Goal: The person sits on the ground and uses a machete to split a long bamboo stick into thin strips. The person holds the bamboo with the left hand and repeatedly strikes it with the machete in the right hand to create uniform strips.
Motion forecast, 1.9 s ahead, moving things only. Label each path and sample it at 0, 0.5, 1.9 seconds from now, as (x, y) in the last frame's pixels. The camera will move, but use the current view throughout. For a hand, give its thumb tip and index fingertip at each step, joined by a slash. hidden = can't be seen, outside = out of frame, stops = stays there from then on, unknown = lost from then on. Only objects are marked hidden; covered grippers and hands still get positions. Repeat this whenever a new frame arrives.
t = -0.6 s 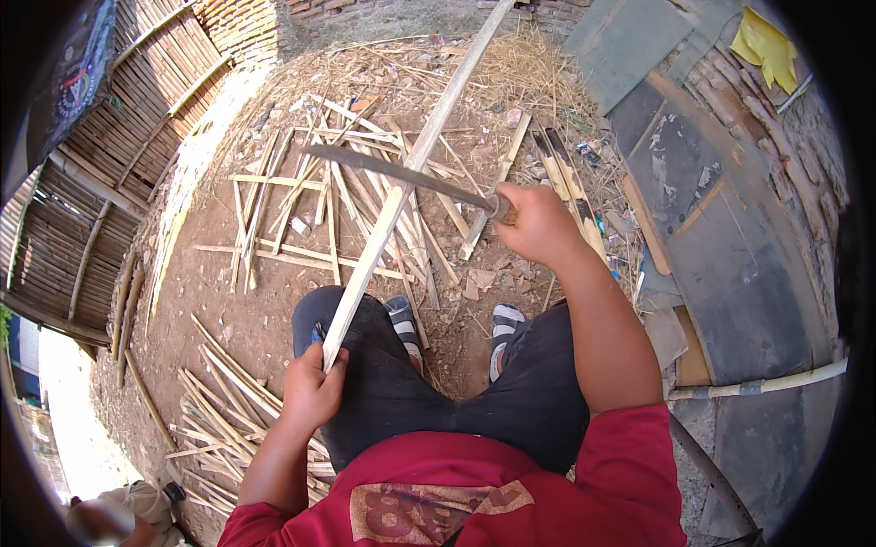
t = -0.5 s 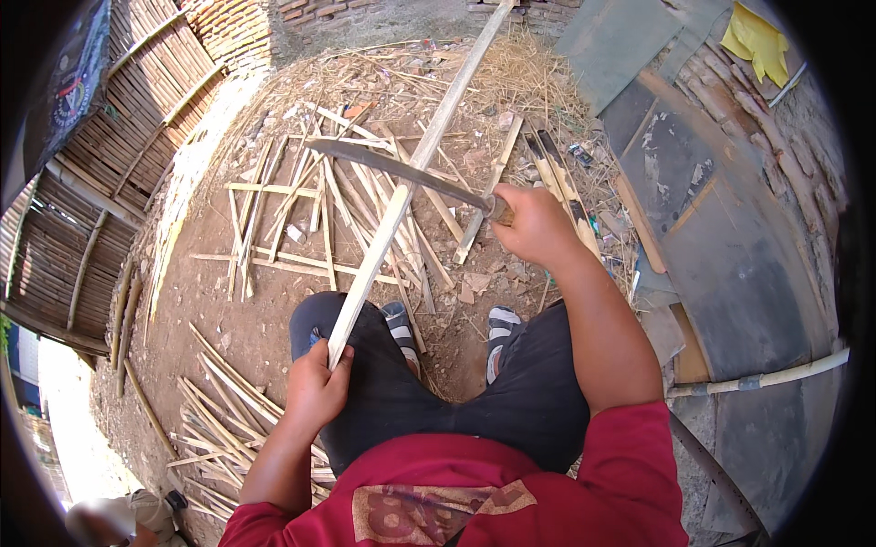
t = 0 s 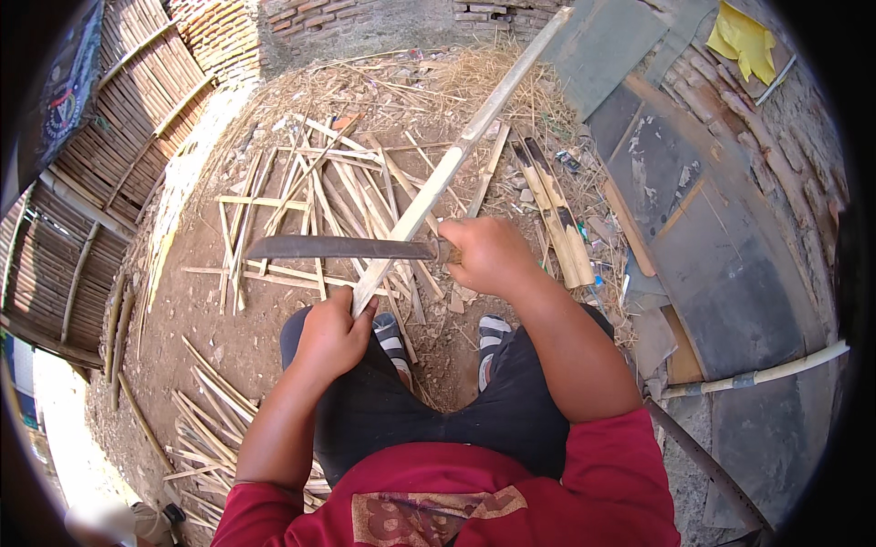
machete with dark blade: (359, 248) (393, 221) (389, 253)
long pale bamboo strip: (454, 157) (468, 142) (486, 164)
left hand: (372, 302)/(350, 313) (406, 268)/(388, 276) (410, 281)/(392, 285)
right hand: (462, 252)/(458, 231) (476, 244)/(478, 224) (477, 252)/(474, 237)

